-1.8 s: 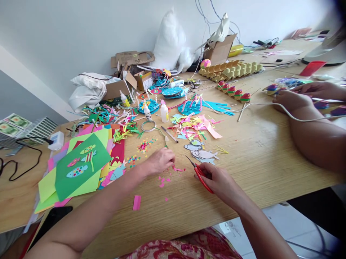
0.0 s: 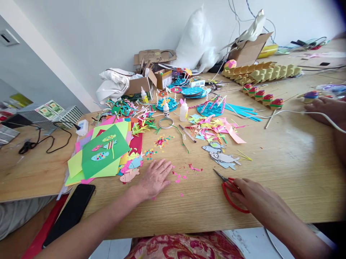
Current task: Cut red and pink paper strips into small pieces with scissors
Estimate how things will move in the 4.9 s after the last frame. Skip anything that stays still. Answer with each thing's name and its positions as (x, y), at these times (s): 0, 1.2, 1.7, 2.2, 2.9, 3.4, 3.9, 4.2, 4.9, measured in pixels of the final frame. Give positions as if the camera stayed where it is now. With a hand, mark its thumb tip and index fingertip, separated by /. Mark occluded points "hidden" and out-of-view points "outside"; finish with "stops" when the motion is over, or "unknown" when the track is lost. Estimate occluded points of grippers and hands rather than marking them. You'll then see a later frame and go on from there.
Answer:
tiny pink paper bits: (179, 177) (179, 177) (178, 176) (175, 175) (177, 175) (177, 174) (177, 175) (177, 176) (163, 140)
left hand: (170, 182)/(174, 167) (163, 185)/(169, 175) (162, 181)/(169, 178) (164, 180)/(169, 180) (168, 182)/(173, 174) (166, 171)/(172, 169) (166, 166)/(171, 164) (163, 164)/(168, 163) (152, 161)/(158, 159)
right hand: (233, 190)/(235, 194) (193, 204)/(180, 191) (183, 193)/(175, 177) (180, 187)/(174, 173) (185, 183)/(178, 175) (179, 175)/(179, 176) (179, 174)/(179, 177) (180, 173)/(180, 176) (168, 141)/(167, 144)

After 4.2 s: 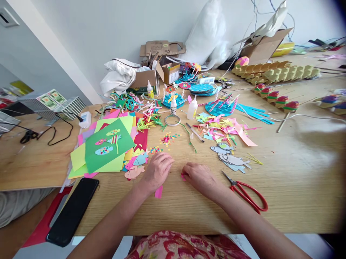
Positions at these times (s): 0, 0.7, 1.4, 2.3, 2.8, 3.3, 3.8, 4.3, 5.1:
tiny pink paper bits: (183, 176) (170, 138) (166, 140) stops
left hand: (171, 163)/(176, 162) (159, 160)/(165, 158) (160, 163)/(166, 161) stops
right hand: (187, 173)/(186, 176) (175, 140)/(174, 142) (174, 142)/(172, 142) (185, 176)/(184, 178) (186, 175)/(186, 177) (187, 175)/(186, 178) (184, 174)/(184, 177) (188, 170)/(187, 174) (187, 175)/(186, 177)

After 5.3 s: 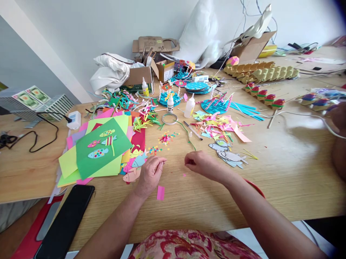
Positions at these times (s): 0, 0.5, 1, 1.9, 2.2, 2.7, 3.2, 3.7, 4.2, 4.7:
left hand: (162, 163)/(167, 162) (161, 162)/(166, 162) (162, 163)/(168, 163) (163, 163)/(168, 163) (162, 162)/(167, 162) (161, 162)/(166, 161) (161, 163)/(166, 162) (159, 161)/(164, 160) (157, 158)/(162, 158) (156, 158)/(161, 157)
right hand: (188, 164)/(187, 167) (167, 136)/(167, 133) (168, 137)/(167, 133) (187, 172)/(186, 174) (186, 173)/(186, 177) (187, 173)/(187, 175) (188, 173)/(186, 176) (176, 143)/(175, 146) (168, 138)/(168, 135) (169, 137)/(170, 137)

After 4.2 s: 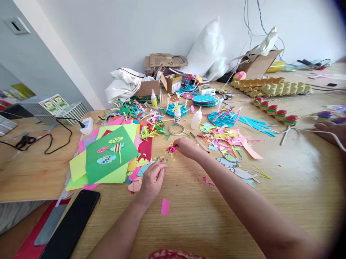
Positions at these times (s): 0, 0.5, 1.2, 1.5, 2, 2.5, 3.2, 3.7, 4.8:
red-handled scissors: (261, 209) (261, 209) (261, 209) (261, 209) (261, 209) (254, 213) (239, 198) (203, 187) (211, 205)
pink paper rectangle: (165, 206) (165, 206) (164, 209) (169, 188) (187, 182) (189, 181) (195, 173) (187, 181) (181, 171)
left hand: (163, 169)/(169, 169) (162, 168)/(167, 168) (156, 165)/(161, 164) (164, 176)/(168, 170) (187, 182)/(187, 186) (189, 179)/(185, 180) (196, 174)/(191, 178) (191, 184)/(188, 188) (184, 175)/(184, 180)
right hand: (175, 149)/(174, 145) (176, 147)/(176, 148) (167, 202)/(167, 203) (175, 188)/(173, 191) (220, 192)/(219, 198) (258, 214)/(256, 213) (229, 206)/(228, 200) (190, 187)/(198, 183) (203, 195)/(206, 205)

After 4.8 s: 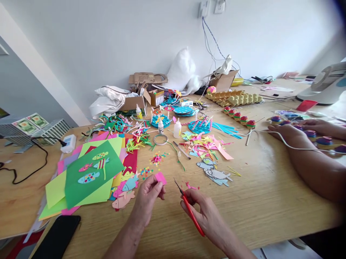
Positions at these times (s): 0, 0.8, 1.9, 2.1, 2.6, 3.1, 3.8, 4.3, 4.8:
red-handled scissors: (189, 208) (186, 219) (184, 219) (184, 218) (183, 217) (183, 216) (181, 224) (184, 217) (184, 217)
pink paper rectangle: (161, 178) (167, 188) (169, 193) (169, 194) (168, 195) (166, 200) (160, 200) stops
left hand: (164, 182)/(165, 187) (171, 192)/(172, 194) (170, 194)/(173, 201) (171, 196)/(174, 201) (171, 196)/(173, 201) (168, 200)/(169, 208) (159, 202)/(162, 208) (158, 201)/(158, 207) (158, 200)/(158, 207)
right hand: (182, 199)/(186, 208) (176, 210)/(182, 222) (174, 210)/(180, 223) (175, 209)/(179, 221) (174, 209)/(176, 220) (178, 208)/(181, 220) (185, 220)/(184, 225) (204, 148)/(197, 146) (204, 143)/(196, 137)

